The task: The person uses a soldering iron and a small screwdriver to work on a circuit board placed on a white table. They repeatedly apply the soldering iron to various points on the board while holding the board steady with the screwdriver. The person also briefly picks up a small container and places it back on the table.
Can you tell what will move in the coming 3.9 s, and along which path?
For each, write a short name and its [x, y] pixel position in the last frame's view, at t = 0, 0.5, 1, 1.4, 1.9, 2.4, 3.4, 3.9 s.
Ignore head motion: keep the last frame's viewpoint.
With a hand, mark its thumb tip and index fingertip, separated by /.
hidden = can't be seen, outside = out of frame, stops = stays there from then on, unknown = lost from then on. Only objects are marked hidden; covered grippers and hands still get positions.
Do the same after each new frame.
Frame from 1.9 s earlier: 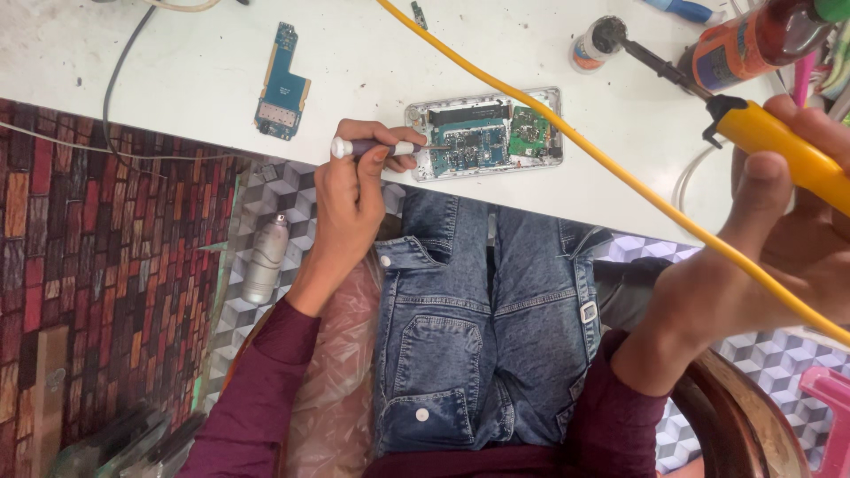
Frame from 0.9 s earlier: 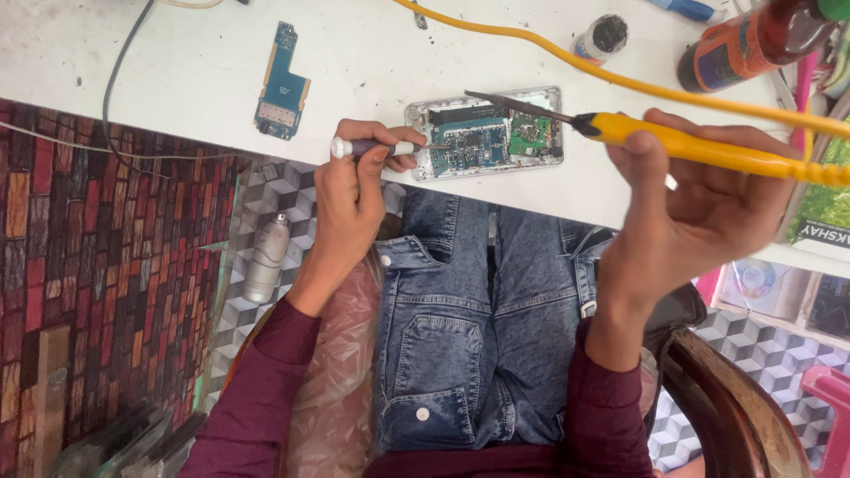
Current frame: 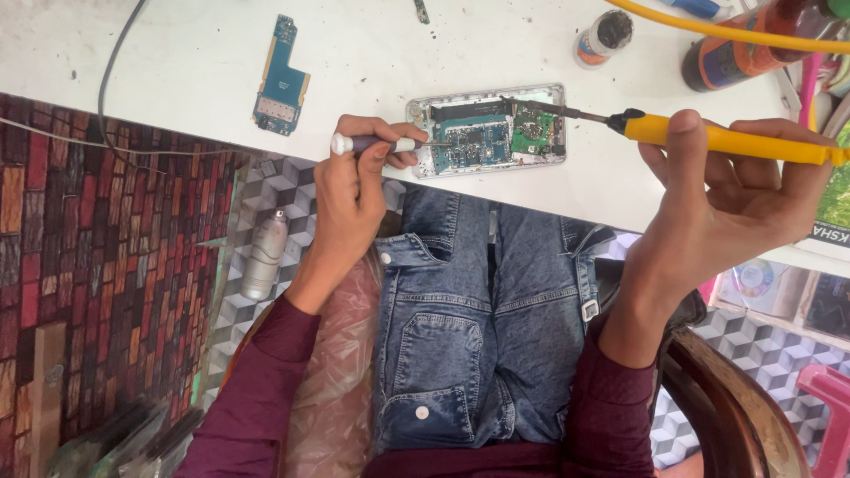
yellow soldering iron: [677, 133] [701, 132] [730, 126] [774, 116] [733, 117] [741, 122] [657, 131] [646, 132]
right hand: [688, 119]/[743, 128] [705, 137]/[758, 135] [758, 123]/[788, 111] [801, 127]/[824, 104] [725, 116]/[778, 128] [729, 120]/[791, 130] [673, 123]/[732, 111] [656, 123]/[716, 110]

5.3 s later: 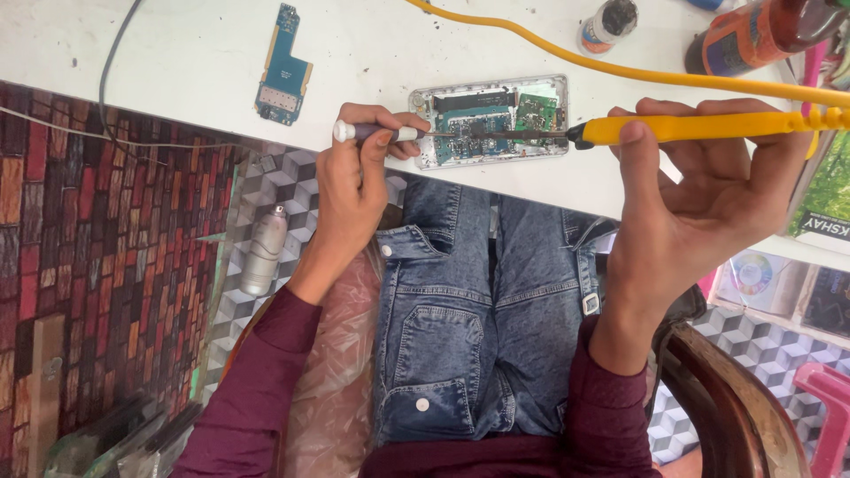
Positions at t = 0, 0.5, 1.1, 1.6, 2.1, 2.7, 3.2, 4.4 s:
right hand: [637, 149]/[769, 96] [633, 139]/[768, 105] [630, 135]/[727, 110] [631, 146]/[747, 97] [632, 144]/[758, 103] [635, 139]/[755, 100] [631, 139]/[744, 103] [623, 137]/[707, 126]

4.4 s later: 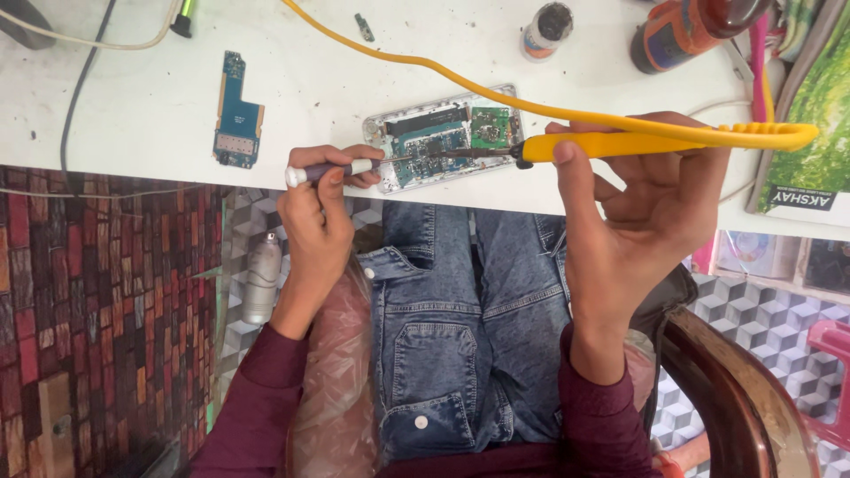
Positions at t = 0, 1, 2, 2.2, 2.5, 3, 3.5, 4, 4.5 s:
right hand: [572, 141]/[649, 123] [577, 147]/[700, 99] [578, 148]/[688, 98] [581, 145]/[696, 96] [580, 144]/[686, 100] [578, 142]/[684, 100] [578, 149]/[704, 95] [580, 150]/[692, 99] [582, 149]/[689, 102]

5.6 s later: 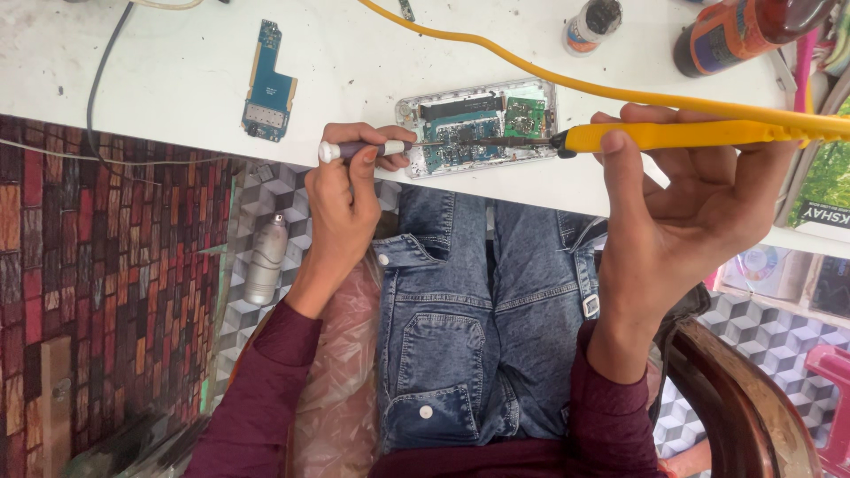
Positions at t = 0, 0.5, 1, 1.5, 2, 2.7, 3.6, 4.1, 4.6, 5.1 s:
yellow soldering iron: [628, 137] [629, 137] [629, 137] [630, 138] [630, 138] [630, 138] [628, 137] [627, 138] [729, 131] [730, 108]
right hand: [618, 146]/[733, 106] [618, 138]/[737, 103] [618, 145]/[742, 105] [620, 143]/[758, 99] [619, 138]/[746, 99] [618, 137]/[736, 102] [615, 143]/[752, 100] [616, 149]/[742, 106] [725, 129]/[812, 149] [722, 106]/[794, 120]

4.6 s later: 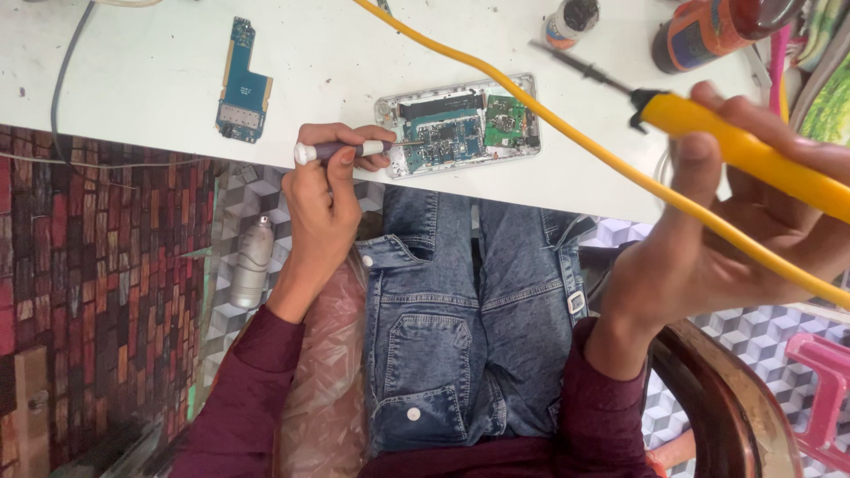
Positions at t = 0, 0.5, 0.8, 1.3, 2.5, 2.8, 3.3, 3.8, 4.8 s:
yellow soldering iron: [704, 127] [705, 105] [698, 102] [692, 101] [639, 139] [631, 142] [621, 140] [613, 136] [613, 136]
right hand: [701, 126]/[784, 145] [698, 103]/[767, 116] [684, 96]/[753, 110] [677, 98]/[739, 112] [637, 150]/[725, 141] [625, 153]/[714, 137] [613, 135]/[703, 122] [609, 132]/[697, 116] [597, 139]/[683, 116]

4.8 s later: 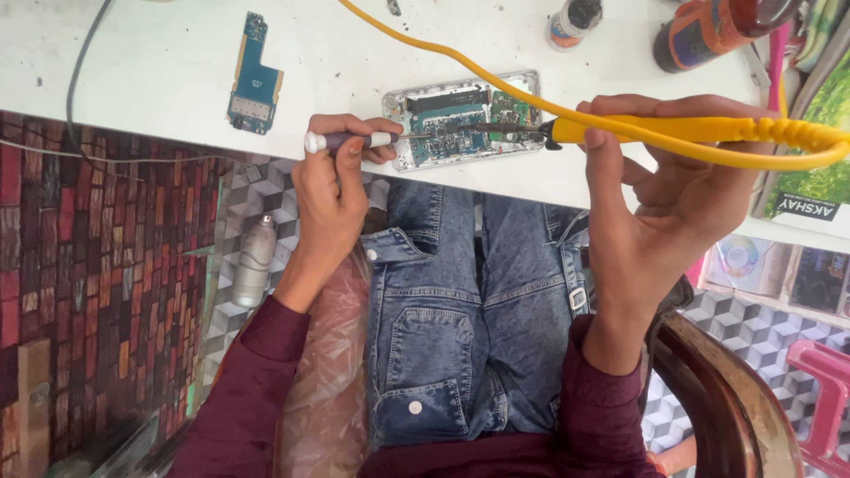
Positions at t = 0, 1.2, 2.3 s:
right hand: [600, 133]/[684, 109] [598, 131]/[675, 109] [604, 143]/[709, 105]

